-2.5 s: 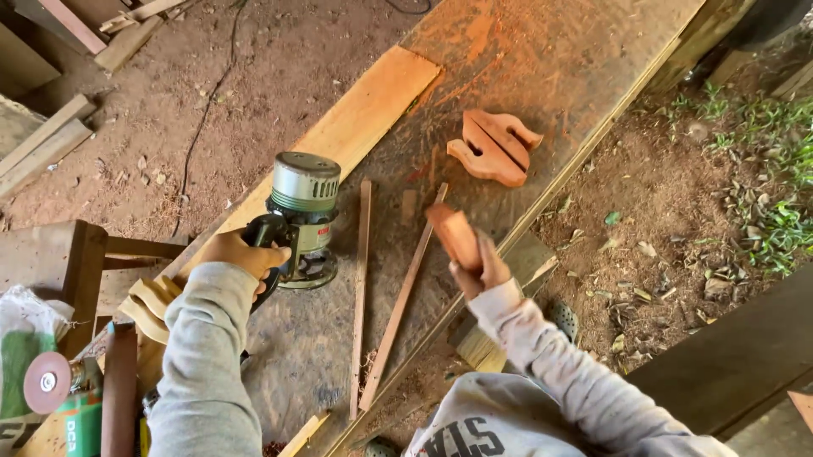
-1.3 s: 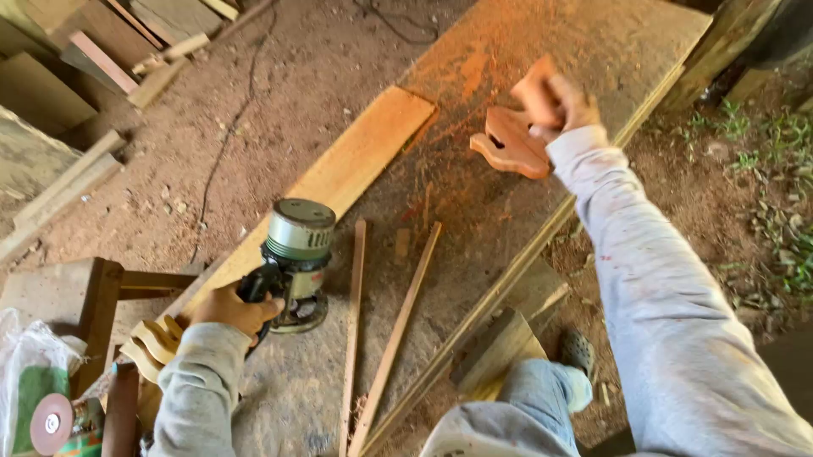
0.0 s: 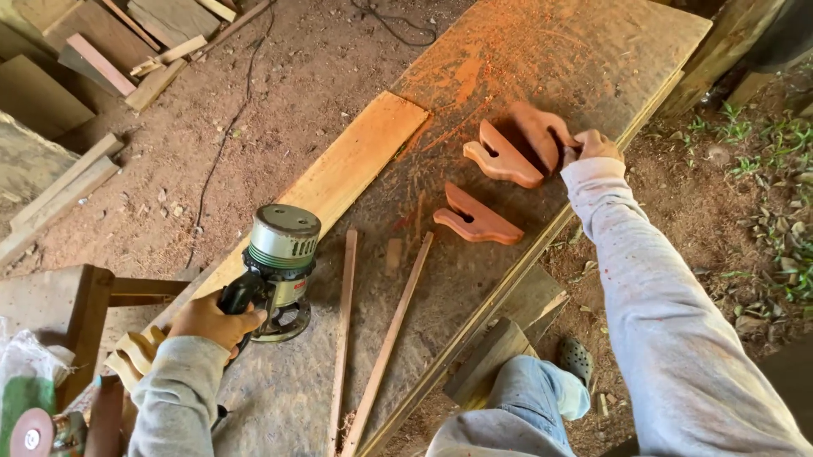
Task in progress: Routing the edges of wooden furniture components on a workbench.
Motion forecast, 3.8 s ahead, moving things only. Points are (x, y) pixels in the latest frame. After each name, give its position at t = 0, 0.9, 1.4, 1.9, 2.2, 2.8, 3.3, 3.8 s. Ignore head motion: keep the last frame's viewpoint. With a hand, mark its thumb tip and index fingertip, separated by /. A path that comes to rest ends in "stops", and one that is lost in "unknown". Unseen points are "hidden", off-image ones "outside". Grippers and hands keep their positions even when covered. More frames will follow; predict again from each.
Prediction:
green and silver wood router: (278, 273) (279, 273) (283, 277) (288, 290) (287, 274) (290, 262) (284, 272) (282, 277)
reddish slotted wooden bracket: (478, 220) (478, 220) (478, 220) (478, 220) (478, 220) (478, 217) (532, 136) (554, 118)
reddish slotted wooden bracket: (540, 133) (541, 136) (543, 136) (527, 157) (542, 145) (519, 136) stops
left hand: (259, 315)/(248, 314) (263, 320)/(248, 314) (265, 324)/(249, 319) (268, 339)/(253, 325) (269, 328)/(248, 321) (272, 315)/(253, 306) (260, 325)/(252, 314) (269, 331)/(252, 324)
right hand: (563, 152)/(574, 141) (542, 154)/(567, 140) (563, 146)/(573, 146) (531, 139)/(544, 137) (503, 189)/(555, 146) (485, 263)/(504, 207) (508, 103)/(508, 109) (544, 132)/(594, 117)

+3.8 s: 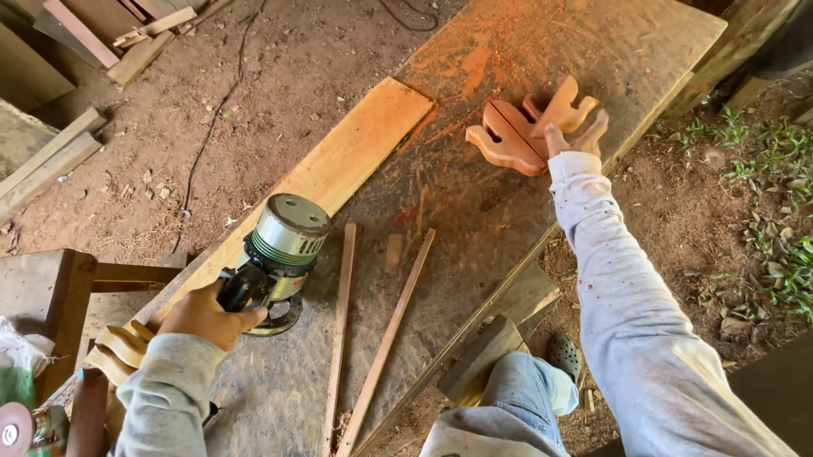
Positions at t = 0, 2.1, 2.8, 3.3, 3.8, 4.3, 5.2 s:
green and silver wood router: (281, 264) hidden (318, 246) (314, 253) (300, 255) (287, 254) (310, 309)
reddish slotted wooden bracket: (560, 112) (548, 131) (548, 131) (548, 131) (548, 131) (548, 131) hidden
brown slotted wooden bracket: hidden hidden hidden (420, 271) (391, 295) (373, 328) (389, 331)
left hand: (266, 319)/(249, 311) (354, 204)/(352, 191) (299, 287)/(276, 273) (302, 281)/(280, 266) (275, 294)/(266, 262) (304, 314)/(278, 305) (348, 368)/(334, 365)
right hand: (548, 126)/(599, 112) outside (524, 297)/(546, 279) (411, 278)/(428, 223) (404, 300)/(391, 280) (382, 336)/(373, 305) (390, 329)/(392, 270)

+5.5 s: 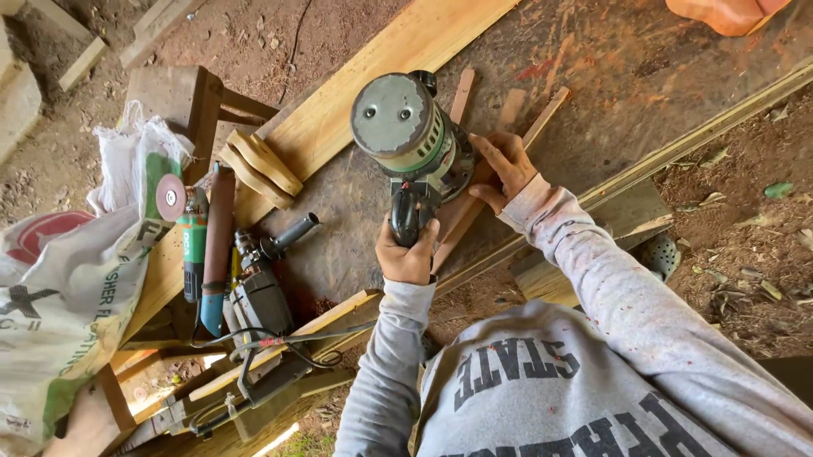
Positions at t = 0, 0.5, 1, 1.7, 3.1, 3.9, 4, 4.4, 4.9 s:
green and silver wood router: (409, 142) (416, 139) (419, 142) (422, 133) (405, 152) (393, 173) (393, 174) (395, 191) (393, 202)
left hand: (431, 221)/(417, 212) (427, 226)/(420, 218) (423, 226)/(418, 217) (418, 216)/(415, 205) (409, 238)/(403, 228) (408, 259)/(399, 247) (408, 261)/(399, 250) (409, 273)/(400, 263) (410, 284)/(401, 276)
right hand: (466, 190)/(471, 134) (467, 191)/(470, 147) (474, 169)/(477, 152) (479, 157)/(480, 145) (471, 187)/(474, 165) (457, 213)/(453, 167) (456, 218)/(451, 166) (458, 209)/(452, 166) (463, 200)/(449, 177)

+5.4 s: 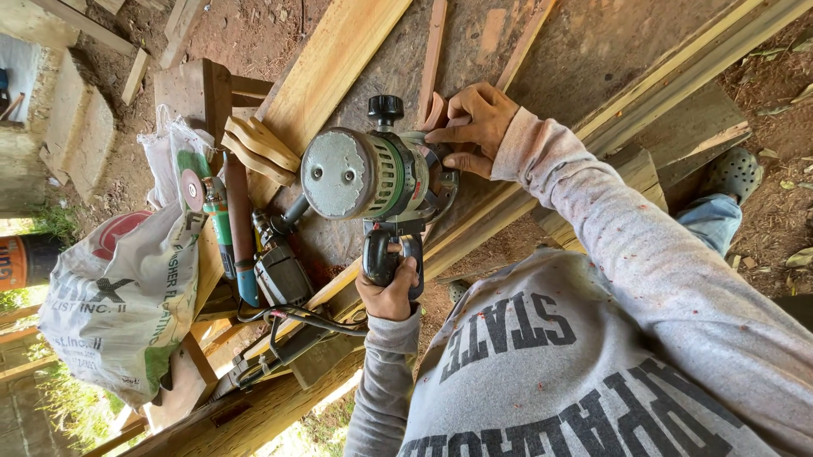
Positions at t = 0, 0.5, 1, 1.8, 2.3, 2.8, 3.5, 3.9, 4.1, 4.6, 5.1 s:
green and silver wood router: (377, 180) (374, 190) (373, 199) (378, 204) (384, 199) (340, 144) (366, 119) (364, 115) stops
brown slotted wooden bracket: (436, 121) (436, 121) (436, 121) (436, 121) (436, 121) (444, 163) (436, 151) (426, 129) (423, 176) (477, 108) (478, 118)
left hand: (411, 264)/(399, 251) (408, 274)/(397, 257) (411, 278)/(397, 261) (412, 282)/(400, 264) (407, 281)/(394, 271) (354, 207)/(346, 211) (364, 159)/(352, 144) (370, 155)/(355, 145) (361, 154)/(349, 145) (365, 161)/(357, 155) (369, 163)/(356, 154)
right hand: (444, 158)/(432, 138) (444, 166)/(430, 142) (444, 173)/(431, 147) (446, 174)/(435, 148) (450, 148)/(439, 118) (457, 177)/(454, 124) (469, 107)/(473, 99) (467, 130)/(461, 127) (454, 204)/(455, 187) (504, 141)/(473, 138) (482, 160)/(468, 152)

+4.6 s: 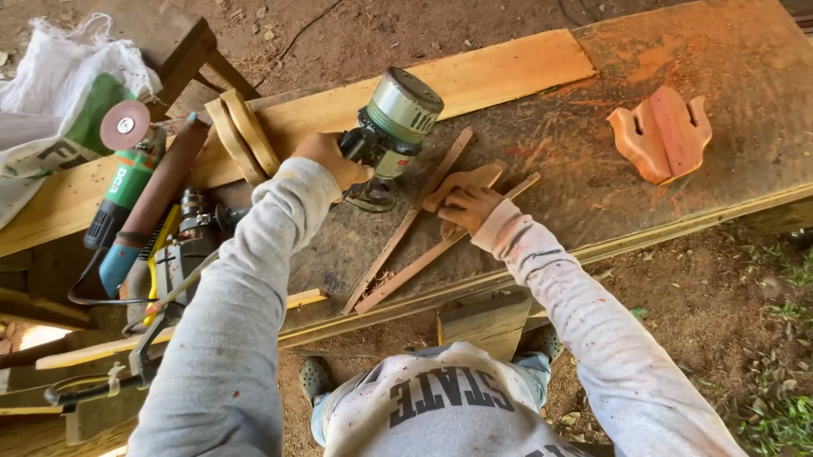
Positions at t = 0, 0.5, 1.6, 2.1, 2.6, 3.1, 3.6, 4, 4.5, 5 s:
green and silver wood router: (390, 137) (393, 135) (442, 136) (473, 146) (487, 152) (500, 144) (510, 142) (520, 143) (525, 143) (517, 142)
brown slotted wooden bracket: (461, 190) (463, 198) (506, 206) (546, 224) stops
left hand: (367, 174)/(356, 164) (376, 177)/(360, 163) (425, 200)/(417, 189) (444, 218)/(441, 209) (446, 224)/(453, 215) (450, 212)/(457, 202) (452, 200)/(459, 191) (457, 198)/(465, 187) (462, 196)/(470, 186) (457, 201)/(464, 189)
right hand: (454, 226)/(438, 210) (434, 231)/(432, 218) (468, 218)/(517, 187) (478, 211)/(528, 181) (493, 207)/(515, 187) (512, 204)/(526, 192) (526, 205)/(537, 196) (530, 208)/(541, 202) stops

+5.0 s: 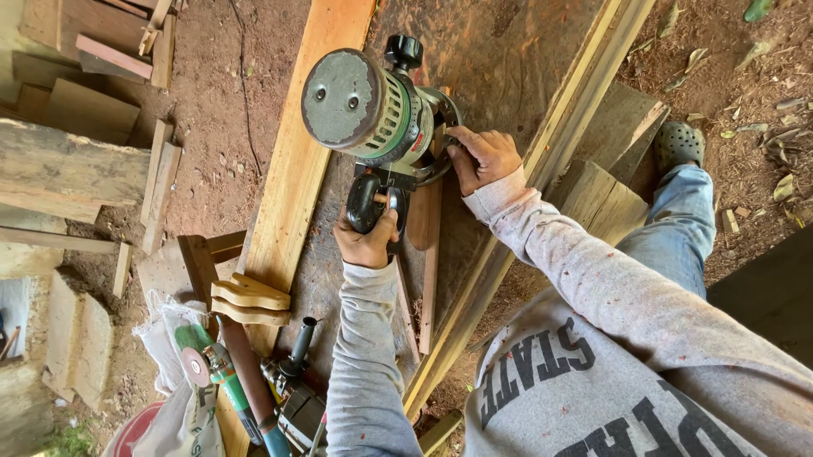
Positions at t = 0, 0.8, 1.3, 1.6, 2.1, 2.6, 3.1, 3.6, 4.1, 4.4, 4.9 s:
green and silver wood router: (376, 118) (366, 161) (348, 175) (345, 189) (342, 207) (342, 221) (340, 229) (338, 231) (308, 238) (285, 258) (283, 215)
brown slotted wooden bracket: (424, 213) (424, 213) (424, 213) (424, 213) (424, 213) (424, 213) (424, 213) (424, 213) (424, 213) (424, 213) (390, 206)
left hand: (391, 213)/(383, 203) (394, 244)/(384, 234) (383, 256)/(374, 246) (384, 266)/(374, 257) (383, 280)/(374, 272) (385, 292)/(374, 283) (386, 297)/(375, 285) (387, 297)/(373, 285) (342, 305)/(327, 301) (298, 303)/(296, 309) (280, 233)/(271, 235)
right hand: (450, 145)/(450, 130) (435, 172)/(433, 154) (421, 189)/(416, 160) (419, 202)/(410, 168) (417, 213)/(406, 185) (418, 224)/(406, 197) (427, 228)/(402, 201) (425, 231)/(399, 200) (426, 231)/(405, 168) (429, 232)/(404, 172) (428, 194)/(393, 158)

